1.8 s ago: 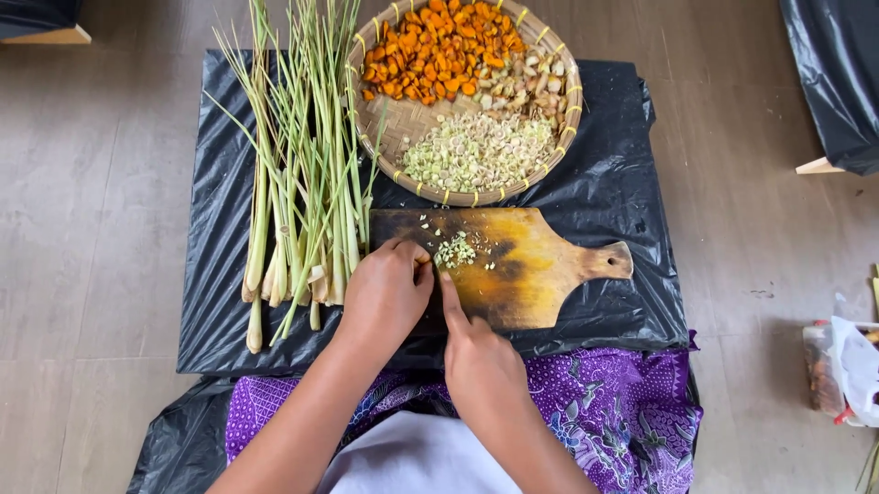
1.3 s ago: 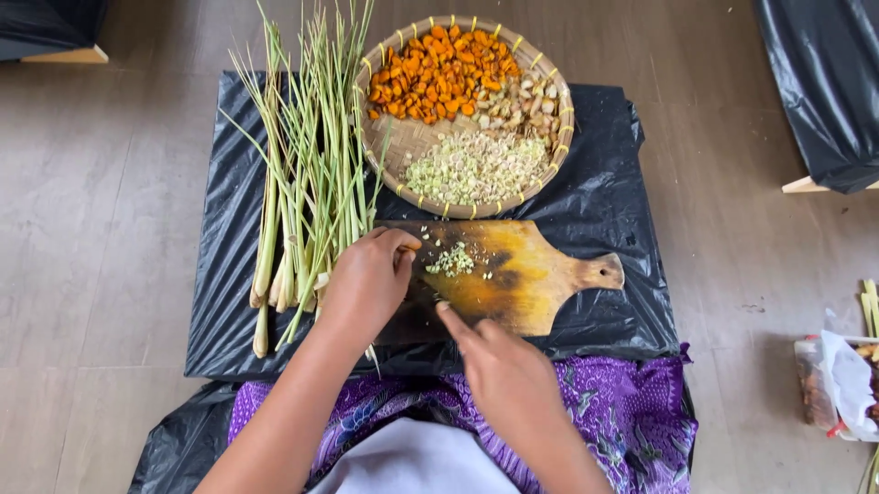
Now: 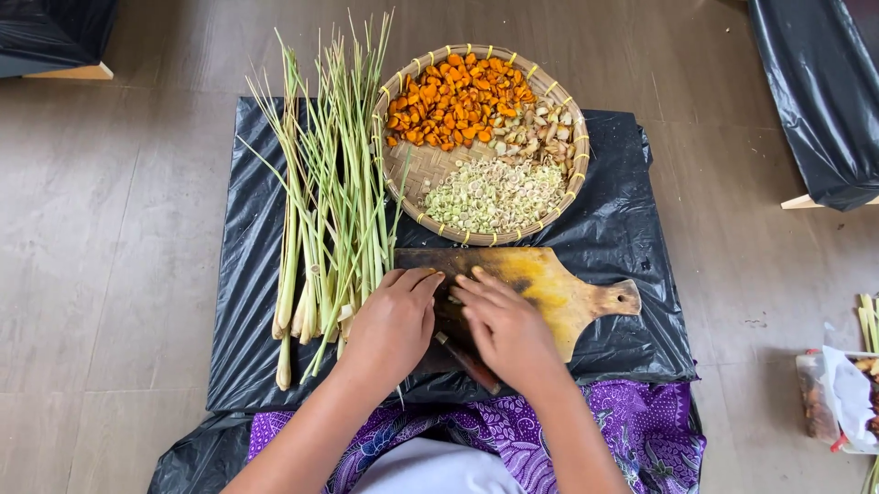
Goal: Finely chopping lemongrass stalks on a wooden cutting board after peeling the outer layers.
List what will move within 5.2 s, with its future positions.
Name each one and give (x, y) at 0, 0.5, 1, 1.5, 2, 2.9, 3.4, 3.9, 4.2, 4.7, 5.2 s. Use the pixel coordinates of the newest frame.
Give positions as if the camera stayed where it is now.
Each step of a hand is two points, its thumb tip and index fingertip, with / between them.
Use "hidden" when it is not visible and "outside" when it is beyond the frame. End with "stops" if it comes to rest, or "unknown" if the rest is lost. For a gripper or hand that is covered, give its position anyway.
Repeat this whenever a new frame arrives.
handful of chopped lemongrass: (452, 292) (482, 296) (486, 293) (526, 217) hidden hidden hidden hidden hidden hidden hidden
lemongrass stalk: hidden hidden hidden hidden hidden hidden hidden hidden (283, 248) (299, 251) (319, 247)
left hand: (426, 301)/(439, 278) (461, 300)/(463, 292) (433, 288)/(442, 278) (437, 300)/(447, 294) (478, 362)/(475, 307) (422, 295)/(422, 274) (312, 273)/(315, 255) (288, 291)/(277, 268) (279, 281)/(278, 258) (294, 297)/(277, 244) (317, 306)/(298, 242)
right hand: (467, 314)/(453, 295) (499, 310)/(489, 278) (488, 330)/(471, 305) (528, 224)/(517, 209) (516, 269)/(494, 252) (487, 323)/(471, 318) (499, 232)/(488, 221) (363, 322)/(323, 299) (358, 329)/(320, 306) (354, 318)/(326, 292) (349, 293)/(343, 299)

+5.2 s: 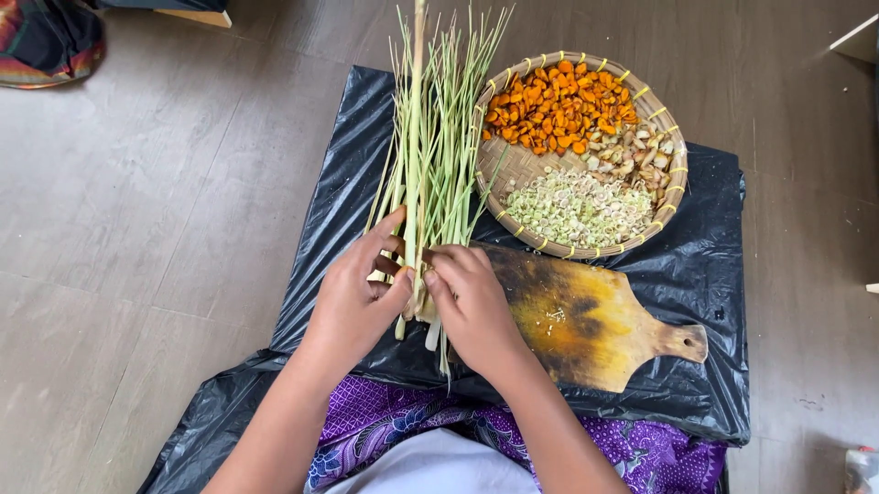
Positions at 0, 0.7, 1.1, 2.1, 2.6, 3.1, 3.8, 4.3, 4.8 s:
small knife with wooden handle: (505, 343) (505, 343) (524, 339) (571, 330) (576, 335) (576, 339) (551, 325) (544, 306) (545, 328)
lemongrass stalk: (413, 220) (402, 186) (398, 190) (490, 255) (474, 324) (470, 305) (461, 311) stops
left hand: (402, 276)/(395, 211) (403, 218)/(420, 190) (397, 214)/(413, 193) (528, 308)/(527, 288) (538, 346)/(537, 314) (513, 308)/(523, 294) (524, 304)/(535, 291) (521, 301)/(533, 291) (514, 301)/(531, 295)
right hand: (431, 270)/(420, 274) (443, 288)/(425, 306) (446, 280)/(453, 235) (538, 331)/(543, 307) (549, 340)/(545, 322) (576, 361)/(579, 314) (552, 381)/(557, 322) (544, 352)/(550, 298) (541, 386)/(551, 330)

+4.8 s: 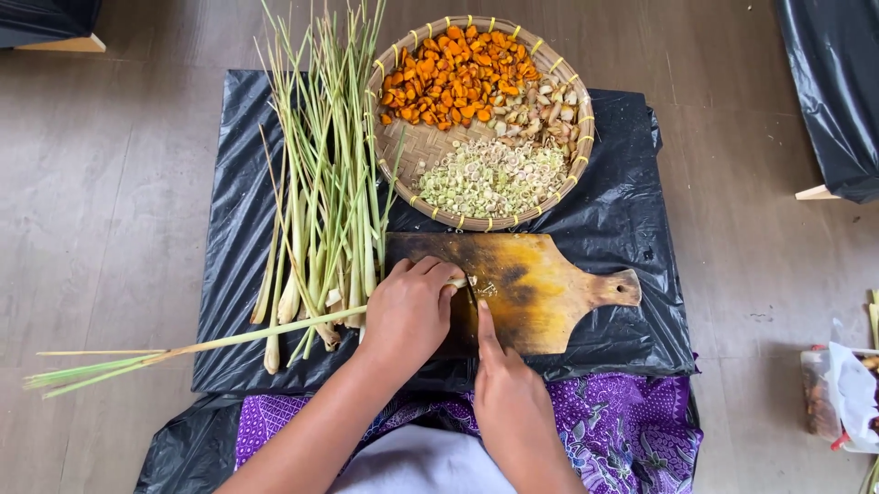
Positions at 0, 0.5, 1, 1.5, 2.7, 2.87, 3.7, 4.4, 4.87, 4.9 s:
small knife with wooden handle: (479, 307) (506, 324) (401, 263) (442, 253) (532, 306) (528, 306) (516, 299) (518, 324) (500, 320) (498, 320)
lemongrass stalk: (385, 305) (368, 301) (349, 289) (426, 269) (425, 294) (425, 291) (425, 294) (423, 295) (428, 281) (431, 278)
left hand: (441, 287)/(457, 277) (412, 309)/(452, 286) (423, 371)/(441, 370) (446, 399)/(441, 406) (455, 293)/(473, 267) (487, 284)/(492, 271) (488, 277)/(494, 274) (469, 239)/(473, 241) (404, 214)/(411, 210) (404, 215)/(411, 212)
right hand: (484, 366)/(484, 308) (507, 334)/(510, 285) (398, 272)/(400, 259) (428, 268)/(430, 254) (519, 353)/(521, 300) (517, 356)/(517, 297) (502, 348)/(511, 293) (512, 363)/(515, 301) (453, 324)/(452, 294) (442, 325)/(444, 298)

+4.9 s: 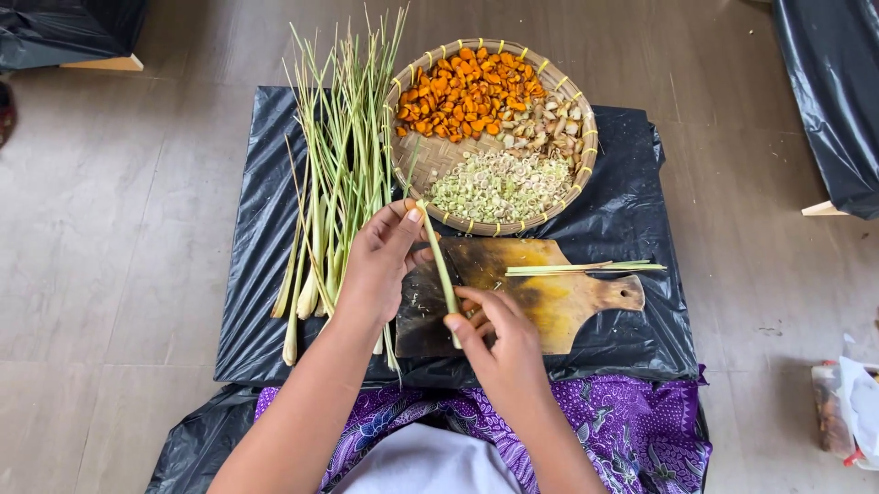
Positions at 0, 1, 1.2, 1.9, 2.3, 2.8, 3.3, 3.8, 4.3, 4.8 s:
small knife with wooden handle: (505, 307) (458, 291) (458, 291) (458, 291) (458, 291) (458, 291) (458, 291) (458, 291) (494, 307) (502, 315)
lemongrass stalk: (442, 274) (443, 278) (439, 272) (440, 269) (443, 257) (353, 220) (326, 229) (317, 236) (414, 266) (453, 324)
leafy lemongrass top: (584, 269) (584, 269) (584, 269) (584, 269) (584, 269) (584, 269) (552, 259) (444, 254) (317, 248) (317, 248)
left hand: (418, 216)/(425, 214) (457, 271)/(466, 264) (452, 263)/(463, 251) (448, 261)/(463, 235) (454, 277)/(461, 234) (367, 242)/(373, 238) (330, 239)/(334, 228) (325, 248)/(332, 235) (437, 278)/(446, 267) (416, 329)/(462, 305)
right hand: (452, 318)/(454, 294) (457, 321)/(445, 310) (450, 339)/(441, 314) (455, 341)/(441, 313) (458, 324)/(458, 317) (523, 281)/(507, 244) (513, 278)/(514, 273) (365, 267)/(342, 269) (496, 328)/(496, 293) (498, 334)/(494, 298)

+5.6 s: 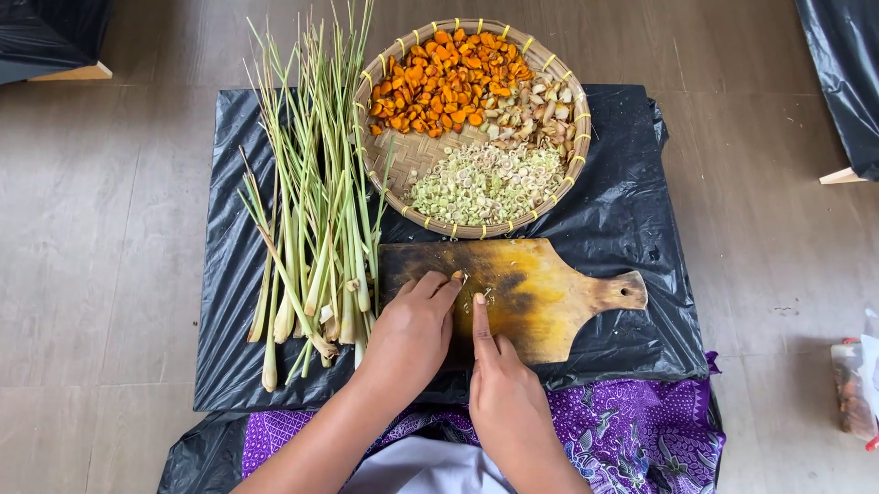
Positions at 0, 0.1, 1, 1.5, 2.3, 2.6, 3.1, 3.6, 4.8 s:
small knife with wooden handle: (477, 310) (474, 305) (463, 297) (477, 314) (476, 312) (473, 311) (471, 313) (482, 314) (466, 298)
left hand: (443, 308)/(459, 278) (438, 312)/(460, 278) (434, 312)/(455, 284) (436, 307)/(455, 277) (436, 307)/(456, 279) (433, 312)/(455, 282) (431, 323)/(448, 302) (442, 300)/(453, 284) (442, 300)/(455, 285)
right hand: (477, 367)/(480, 298) (477, 360)/(477, 292) (474, 351)/(472, 288) (487, 371)/(483, 307) (487, 370)/(484, 310) (485, 374)/(480, 307) (481, 373)/(476, 308) (491, 364)/(486, 300) (475, 346)/(473, 286)

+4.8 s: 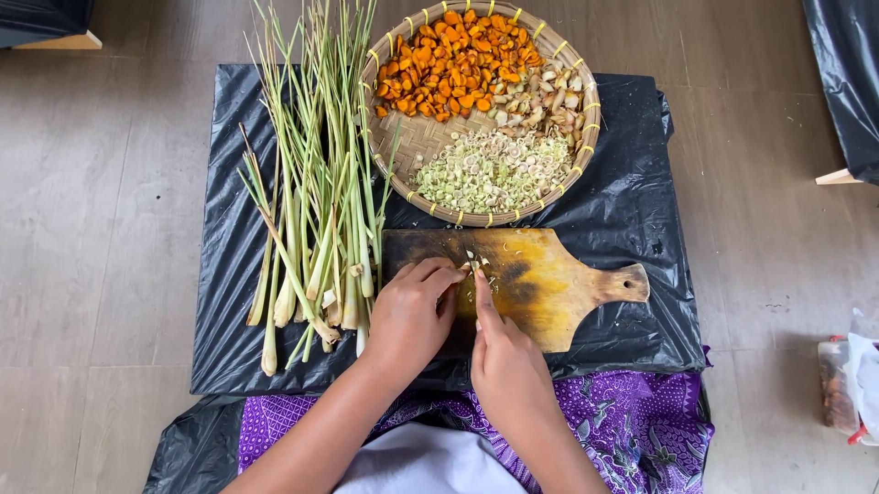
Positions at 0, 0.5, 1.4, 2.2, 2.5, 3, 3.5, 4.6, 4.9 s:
small knife with wooden handle: (477, 285) (488, 303) (484, 300) (499, 305) (490, 303) (476, 287) (489, 302) (482, 302) (470, 281)
right hand: (480, 334)/(479, 274) (495, 358)/(491, 295) (489, 353)/(487, 290) (506, 355)/(503, 291) (497, 356)/(493, 292) (478, 337)/(478, 276) (496, 357)/(494, 291) (490, 356)/(484, 294) (477, 328)/(473, 271)

